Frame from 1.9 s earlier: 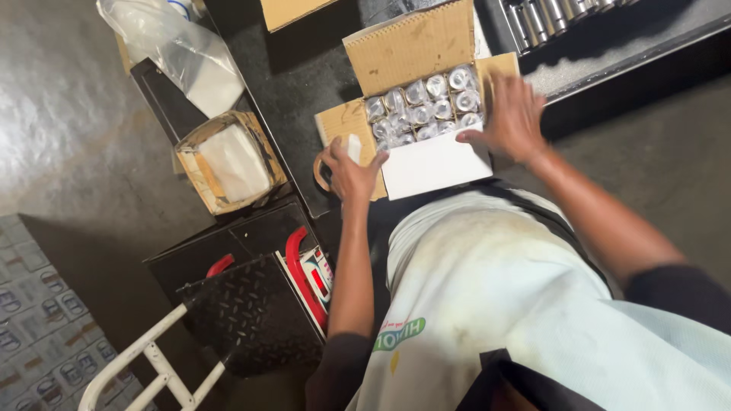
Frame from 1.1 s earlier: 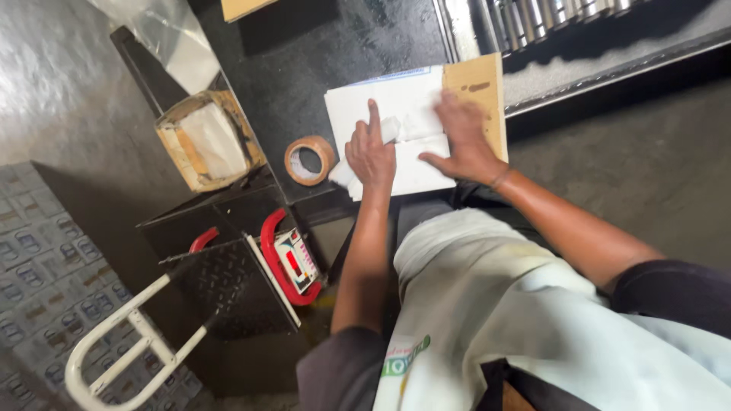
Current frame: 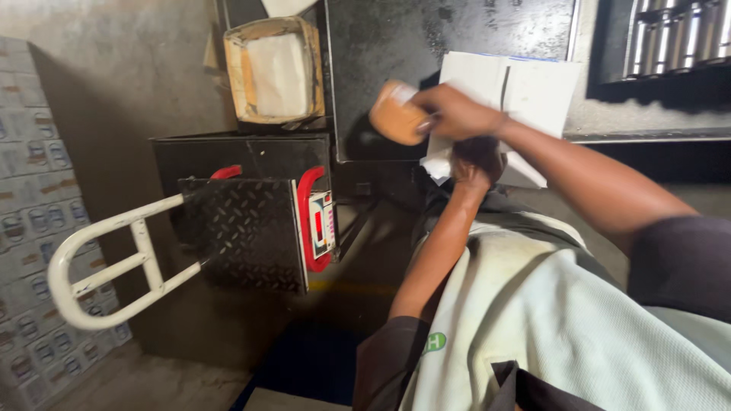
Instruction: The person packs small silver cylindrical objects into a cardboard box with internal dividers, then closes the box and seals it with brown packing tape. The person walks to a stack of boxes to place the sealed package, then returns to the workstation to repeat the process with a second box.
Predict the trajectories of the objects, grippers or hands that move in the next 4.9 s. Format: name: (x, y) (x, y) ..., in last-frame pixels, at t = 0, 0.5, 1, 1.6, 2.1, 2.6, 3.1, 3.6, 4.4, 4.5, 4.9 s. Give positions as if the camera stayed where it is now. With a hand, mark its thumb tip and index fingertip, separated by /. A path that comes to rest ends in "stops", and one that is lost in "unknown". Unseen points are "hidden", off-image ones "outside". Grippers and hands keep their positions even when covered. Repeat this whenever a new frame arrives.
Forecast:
white cardboard box: (503, 114) (501, 123) (505, 133) (497, 136) (494, 137) (492, 137) (499, 130) (499, 130) (509, 156) (514, 158) (500, 149)
brown packing tape roll: (400, 113) (511, 120) (513, 128) (520, 29) (462, 84) (469, 150) (475, 201) (425, 214) (378, 127) stops
bundle of small plastic bags: (439, 167) (443, 167) (447, 173) (460, 174) (452, 170) (452, 188) (453, 203) (386, 236) (433, 221) (469, 239) (450, 222)
left hand: (507, 140)/(499, 113) (513, 161)/(502, 126) (512, 175)/(503, 128) (517, 160)/(484, 141) (507, 175)/(478, 165) (489, 175)/(474, 171) (470, 201)/(463, 194) (398, 228)/(400, 226) (447, 206)/(454, 216) (456, 193)/(468, 198) (462, 225)/(454, 205)
right hand: (429, 128)/(410, 112) (521, 142)/(525, 115) (517, 138)/(519, 118) (479, 66)/(496, 53) (425, 92)/(444, 68) (438, 87)/(449, 71) (469, 176)/(461, 183) (415, 217)/(421, 206) (540, 94)/(526, 87) (549, 90)/(529, 88) (523, 51)/(517, 71)

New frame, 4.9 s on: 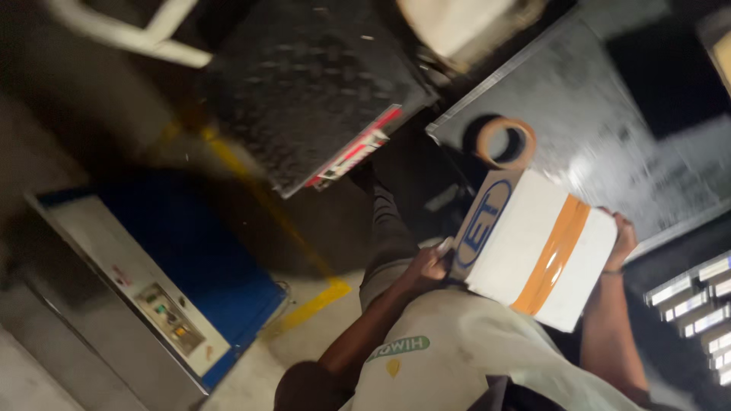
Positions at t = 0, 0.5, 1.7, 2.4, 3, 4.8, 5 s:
white cardboard box: (537, 245) (346, 125) (351, 122) (417, 386) outside hidden hidden
bundle of small plastic bags: (443, 247) (291, 182) (319, 182) (472, 397) outside outside outside
left hand: (449, 258)/(459, 240) (297, 173)/(302, 169) (325, 172)/(329, 163) (457, 396)/(454, 382) outside outside outside
right hand: (626, 210)/(606, 214) (376, 39)/(379, 46) (335, 20)/(323, 32) (365, 397)/(374, 399) outside unknown

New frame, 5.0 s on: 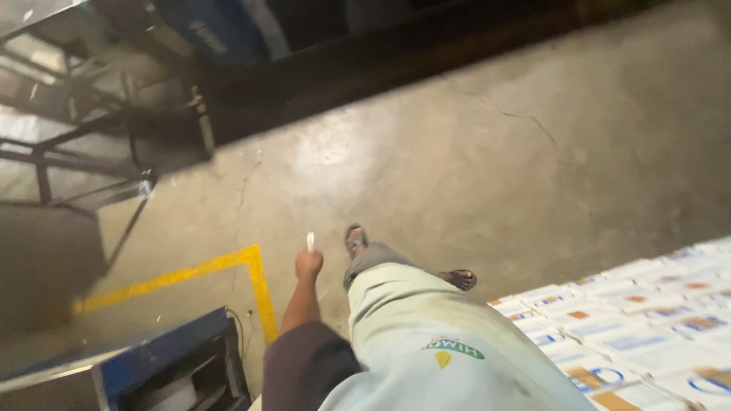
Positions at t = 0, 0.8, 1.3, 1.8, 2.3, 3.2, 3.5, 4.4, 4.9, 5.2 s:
bundle of small plastic bags: (311, 243) (211, 262) (164, 201) (85, 146) (6, 91) outside (19, 7) (30, 15) outside outside
left hand: (323, 243)/(319, 246) (219, 247)/(224, 255) (162, 178)/(173, 185) (146, 153)/(152, 159) (9, 69)/(18, 75) outside outside/(34, 6) (36, 0)/(45, 9) outside outside

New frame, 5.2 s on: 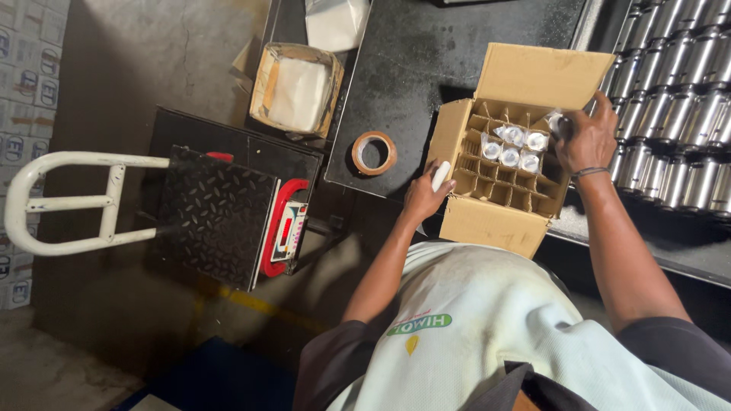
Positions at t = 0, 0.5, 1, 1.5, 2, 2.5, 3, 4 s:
bundle of small plastic bags: (440, 176) (441, 174) (439, 173) (440, 184) (443, 189) (449, 189) (446, 189) (498, 192)
silver cylinder in plastic bag: (559, 123) (559, 123) (548, 128) (602, 147) (528, 170) (516, 170) (499, 174) hidden
left hand: (457, 180)/(440, 155) (458, 177)/(441, 151) (457, 176)/(438, 150) (453, 182)/(444, 161) (460, 183)/(461, 185) (462, 188)/(460, 184) (463, 184)/(462, 180) (518, 193)/(507, 189)
right hand: (559, 129)/(564, 115) (565, 132)/(560, 107) (552, 115)/(547, 109) (605, 154)/(625, 137) (518, 169)/(535, 169) (506, 172)/(524, 170) (498, 180)/(498, 173) (521, 207)/(529, 177)

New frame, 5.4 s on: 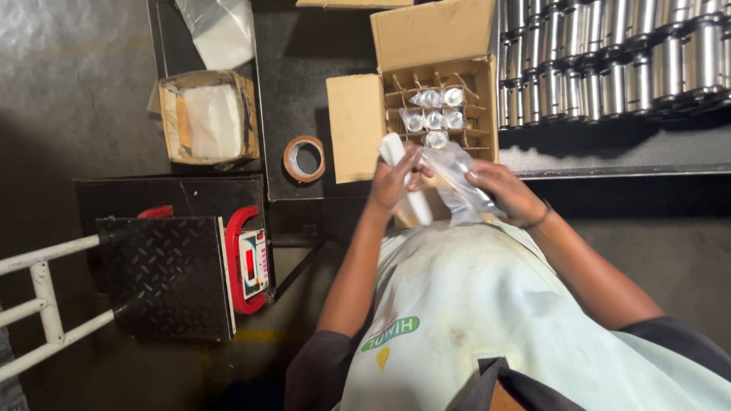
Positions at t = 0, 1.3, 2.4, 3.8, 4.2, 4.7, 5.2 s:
bundle of small plastic bags: (405, 177) (395, 166) (385, 197) (406, 150) (428, 152) (382, 194) (420, 183)
silver cylinder: (459, 183) hidden hidden hidden hidden (418, 167) (418, 167)
silver cylinder: hidden hidden hidden (589, 100) (490, 151) (413, 138) (406, 144)
small clear plastic bag: (455, 180) hidden hidden hidden hidden (418, 167) (418, 167)
small clear plastic bag: hidden (439, 147) (403, 162) hidden hidden (396, 167) (396, 167)
small clear plastic bag: hidden hidden hidden (445, 140) (459, 136) (409, 136) (404, 143)
left hand: (414, 152)/(418, 150) (431, 157)/(422, 155) (378, 178)/(383, 172) (426, 150)/(415, 149) (449, 150)/(441, 147) (377, 161)/(380, 159) (409, 159)/(411, 145)
right hand: (468, 169)/(458, 155) (489, 151)/(509, 116) (418, 173)/(407, 144) (536, 127)/(561, 115) (518, 155)/(507, 150) (423, 150)/(412, 139) (431, 155)/(436, 151)

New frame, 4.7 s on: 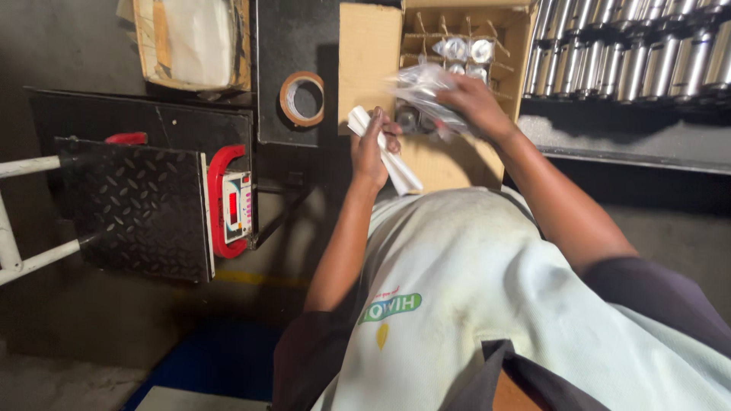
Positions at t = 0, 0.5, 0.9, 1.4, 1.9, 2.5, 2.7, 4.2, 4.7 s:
bundle of small plastic bags: (385, 152) (428, 145) (442, 123) (434, 113) (397, 139) (385, 155) (404, 141) (380, 140) (382, 168)
silver cylinder: (432, 94) (423, 99) (416, 104) stops
silver cylinder: hidden hidden hidden (562, 26) (431, 129) (408, 73) (407, 77) hidden hidden
small clear plastic bag: (427, 91) (421, 98) (416, 104) stops
small clear plastic bag: hidden hidden (469, 151) (464, 104) (429, 118) (408, 73) (407, 77) hidden hidden
left hand: (385, 114)/(387, 113) (420, 117)/(424, 101) (469, 116)/(462, 119) (453, 105)/(439, 108) (397, 100)/(401, 102) (390, 131)/(398, 122) (400, 115)/(408, 101) (375, 97)/(378, 103) (387, 144)/(390, 134)
right hand: (438, 109)/(427, 94) (447, 117)/(453, 112) (488, 123)/(495, 91) (584, 38)/(573, 64) (441, 116)/(431, 110) (407, 90)/(404, 68) (423, 122)/(425, 114) (424, 88)/(421, 70) (407, 71)/(407, 48)

